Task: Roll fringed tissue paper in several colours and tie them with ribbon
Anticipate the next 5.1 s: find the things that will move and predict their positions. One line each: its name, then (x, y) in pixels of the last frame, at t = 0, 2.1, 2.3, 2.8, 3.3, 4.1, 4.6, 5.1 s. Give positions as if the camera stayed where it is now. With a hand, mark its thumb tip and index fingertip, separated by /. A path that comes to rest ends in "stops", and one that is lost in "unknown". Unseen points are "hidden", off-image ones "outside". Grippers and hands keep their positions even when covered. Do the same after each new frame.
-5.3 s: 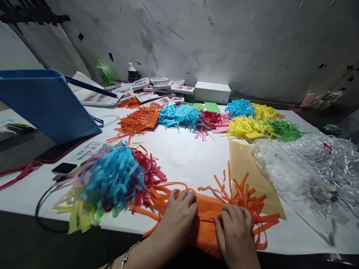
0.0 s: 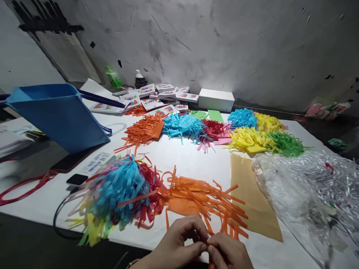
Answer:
orange fringed tissue tassel: (211, 250) (129, 162) stops
orange fringed tissue tassel: (188, 197) (203, 207) (195, 215) (198, 211) (207, 211) (199, 219) (196, 216) (194, 219)
left hand: (209, 249)/(207, 245) (197, 217)/(203, 214) (176, 189)/(180, 181) (191, 222)/(192, 228) (194, 201)/(193, 203) (193, 221)/(194, 223) (185, 208)/(187, 211) (191, 217)/(189, 223)

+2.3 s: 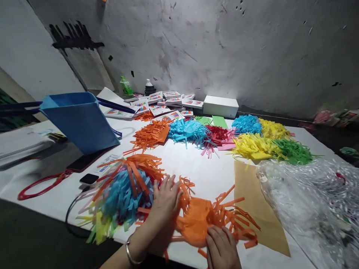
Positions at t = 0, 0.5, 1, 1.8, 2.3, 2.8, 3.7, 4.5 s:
orange fringed tissue tassel: (197, 220) (201, 216) (209, 216) (202, 225) (199, 221) (197, 224) (197, 223) (204, 227)
left hand: (179, 192)/(184, 185) (194, 228)/(194, 234) (197, 205)/(196, 208) (196, 226)/(197, 228) (188, 212)/(190, 216) (194, 222)/(191, 228) (195, 219)/(195, 224) (198, 220)/(198, 225)
right hand: (215, 243)/(206, 238) (215, 236)/(209, 232) (222, 218)/(218, 207) (213, 235)/(204, 230) (209, 222)/(204, 218) (206, 227)/(201, 235) (202, 225)/(196, 223) (215, 233)/(206, 230)

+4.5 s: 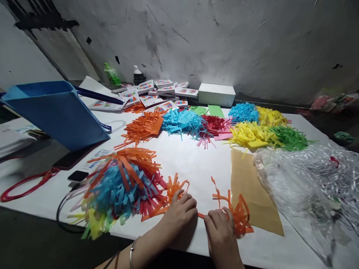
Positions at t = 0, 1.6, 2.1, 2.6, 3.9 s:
orange fringed tissue tassel: (201, 216) hidden hidden (247, 244) (203, 248)
left hand: (196, 209)/(196, 214) (280, 163)/(277, 163) (296, 187)/(288, 185) (260, 228)/(246, 216) (209, 240)/(206, 237)

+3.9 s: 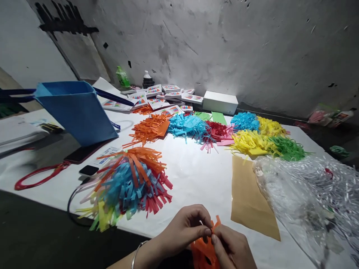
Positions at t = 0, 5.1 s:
right hand: (212, 238)/(212, 250) outside

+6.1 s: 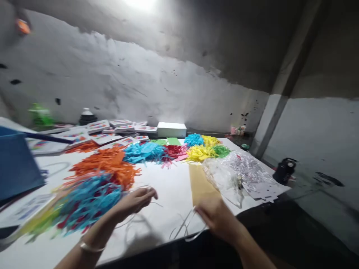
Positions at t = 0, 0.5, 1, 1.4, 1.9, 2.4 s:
length of white ribbon: (179, 224) (158, 225) (163, 205) (144, 210) (137, 213) (134, 219)
left hand: (157, 189)/(155, 200) (156, 199)/(153, 210) (116, 212)/(126, 220) (117, 217)/(131, 222) (43, 218)/(55, 222) outside
right hand: (197, 206)/(199, 213) (174, 201)/(172, 184) (211, 177)/(207, 179) (161, 219)/(155, 209) (183, 190)/(180, 186) (196, 174)/(195, 177)

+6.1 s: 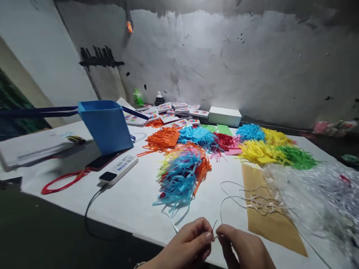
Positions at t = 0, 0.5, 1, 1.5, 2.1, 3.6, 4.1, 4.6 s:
length of white ribbon: (252, 200) (256, 201) (253, 201) (260, 205) (269, 200) hidden hidden (277, 214)
thin threading needle: (214, 226) (231, 257) (243, 245) (254, 233) (329, 197) hidden hidden (262, 243)
green fringed tissue tassel: hidden hidden hidden hidden hidden (198, 164) (215, 146) (231, 268)
left hand: (214, 229)/(208, 236) (223, 254)/outside (218, 252)/(222, 259) (234, 242)/(230, 255) (194, 187)/(193, 183) (190, 162)/(190, 164) (223, 143)/(222, 139) outside
right hand: (227, 241)/(218, 235) (249, 247)/(244, 254) (224, 255)/outside (265, 228)/(263, 232) (331, 196)/(327, 197) unknown

